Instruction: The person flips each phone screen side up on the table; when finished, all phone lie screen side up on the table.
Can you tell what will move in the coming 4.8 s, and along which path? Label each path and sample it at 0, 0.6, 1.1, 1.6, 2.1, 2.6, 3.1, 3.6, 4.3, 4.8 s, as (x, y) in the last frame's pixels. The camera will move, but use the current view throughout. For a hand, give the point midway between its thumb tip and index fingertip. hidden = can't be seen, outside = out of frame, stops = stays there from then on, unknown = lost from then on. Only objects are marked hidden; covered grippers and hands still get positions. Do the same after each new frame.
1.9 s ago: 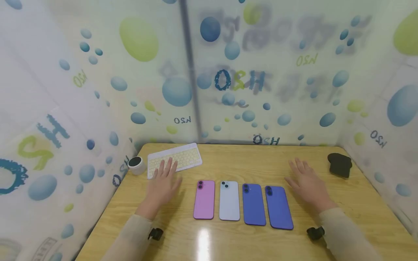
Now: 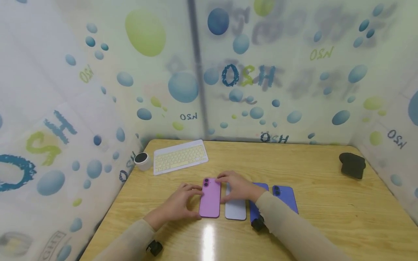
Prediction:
pink phone: (210, 197) (210, 197) (209, 197) (208, 196) (206, 196) (202, 195) (200, 195) (198, 194) (197, 196) (197, 198)
left hand: (199, 205) (199, 205) (198, 205) (199, 205) (200, 201) (197, 198) (193, 197) (189, 197) (184, 200) (184, 203)
right hand: (214, 191) (212, 191) (212, 188) (208, 185) (204, 183) (200, 182) (201, 181) (202, 187) (201, 190) (201, 191)

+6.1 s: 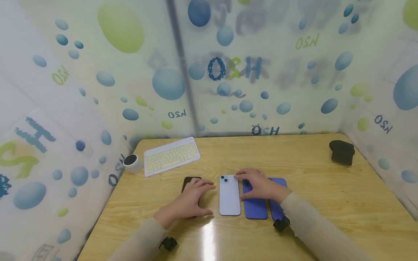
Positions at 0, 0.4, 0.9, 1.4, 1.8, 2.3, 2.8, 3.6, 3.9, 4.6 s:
pale blue phone: (229, 195) (229, 195) (227, 195) (227, 194) (225, 193) (222, 192) (219, 191) (215, 192) stops
right hand: (234, 187) (233, 188) (231, 188) (231, 185) (229, 184) (224, 181) (218, 181) (214, 180) (216, 181) (217, 184)

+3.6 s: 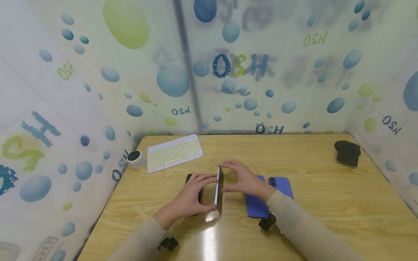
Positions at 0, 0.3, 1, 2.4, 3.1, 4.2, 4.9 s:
left hand: (214, 194) (212, 194) (208, 195) (211, 199) (229, 200) (246, 204) (245, 204)
right hand: (217, 178) (219, 179) (220, 182) (227, 182) (252, 186) (259, 188) (257, 189)

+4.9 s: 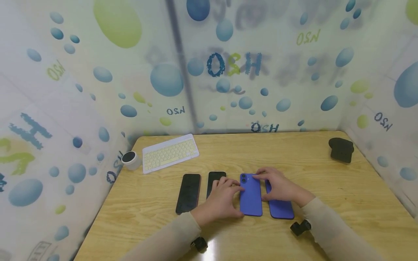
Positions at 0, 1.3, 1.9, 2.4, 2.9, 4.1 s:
smaller dark blue phone: (251, 194) (247, 191) (243, 190) (239, 190) stops
left hand: (241, 203) (242, 200) (240, 197) (237, 195) (235, 194) (229, 197)
right hand: (253, 187) (249, 178) (242, 177) (238, 177) (237, 176) (243, 182)

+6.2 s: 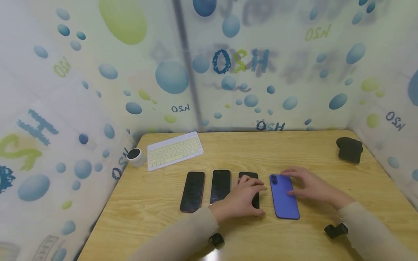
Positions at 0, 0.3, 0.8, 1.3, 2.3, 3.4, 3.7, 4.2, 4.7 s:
larger dark blue phone: (284, 196) (284, 196) (285, 196) (285, 196) (284, 197) (277, 192) (276, 191) (274, 191) (272, 191)
left hand: (263, 201) (269, 203) (272, 204) (275, 205) (274, 204) (274, 200) (276, 197) (274, 195) (270, 195)
right hand: (280, 183) (283, 186) (285, 187) (286, 188) (286, 186) (278, 178) (277, 178) (273, 179) (269, 178)

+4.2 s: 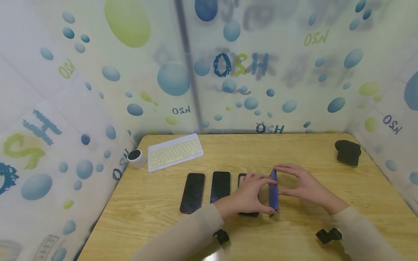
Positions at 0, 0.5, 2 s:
left hand: (273, 196) (269, 196) (262, 198)

